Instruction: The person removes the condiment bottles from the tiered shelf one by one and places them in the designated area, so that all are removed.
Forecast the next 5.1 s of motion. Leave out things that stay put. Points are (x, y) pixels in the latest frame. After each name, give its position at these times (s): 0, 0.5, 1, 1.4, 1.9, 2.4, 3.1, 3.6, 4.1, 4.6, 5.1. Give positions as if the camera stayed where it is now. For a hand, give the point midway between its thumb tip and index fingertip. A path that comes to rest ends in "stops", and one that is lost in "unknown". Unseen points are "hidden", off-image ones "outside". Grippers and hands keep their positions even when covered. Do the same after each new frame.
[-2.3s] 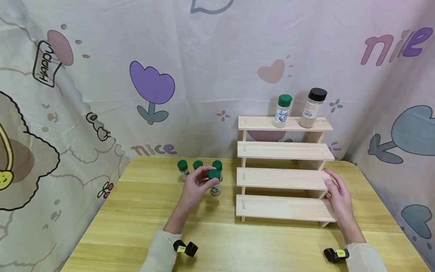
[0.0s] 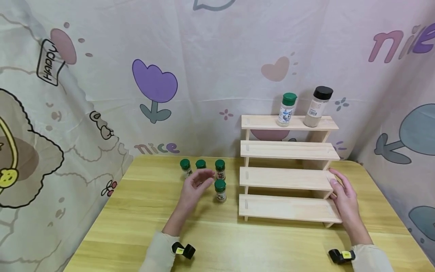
left hand: (207, 176) (206, 163) (220, 152) (226, 144) (236, 135) (248, 125) (263, 110) (273, 101) (285, 96) (290, 96) (283, 95)

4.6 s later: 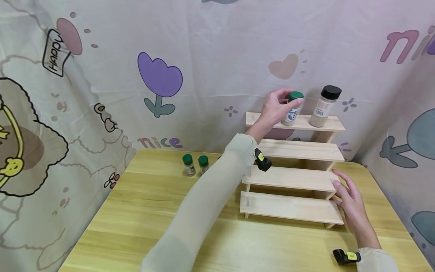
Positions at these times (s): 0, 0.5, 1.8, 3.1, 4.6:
green-capped bottle with blue and white label: (292, 109) (285, 107) (256, 143) (216, 172) (201, 185)
left hand: (297, 95) (290, 93) (255, 131) (210, 163) (196, 180)

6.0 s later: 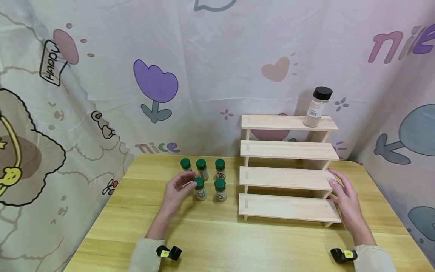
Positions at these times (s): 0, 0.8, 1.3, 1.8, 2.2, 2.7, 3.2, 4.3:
large black-capped spice bottle: (317, 107) (317, 107) (317, 107) (317, 107) (317, 107) (317, 108) (318, 108) (304, 116)
left hand: (190, 179) (216, 156) (248, 136) (280, 116) (301, 104) (317, 95) (323, 95) (309, 103)

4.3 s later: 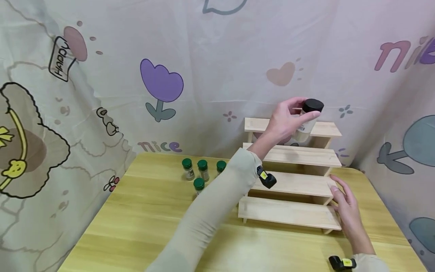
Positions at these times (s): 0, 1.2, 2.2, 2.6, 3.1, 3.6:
large black-capped spice bottle: (307, 121) (243, 132) (203, 155) (189, 166) (179, 177) (179, 182)
left hand: (313, 107) (241, 119) (196, 144) (181, 156) (173, 169) (172, 175)

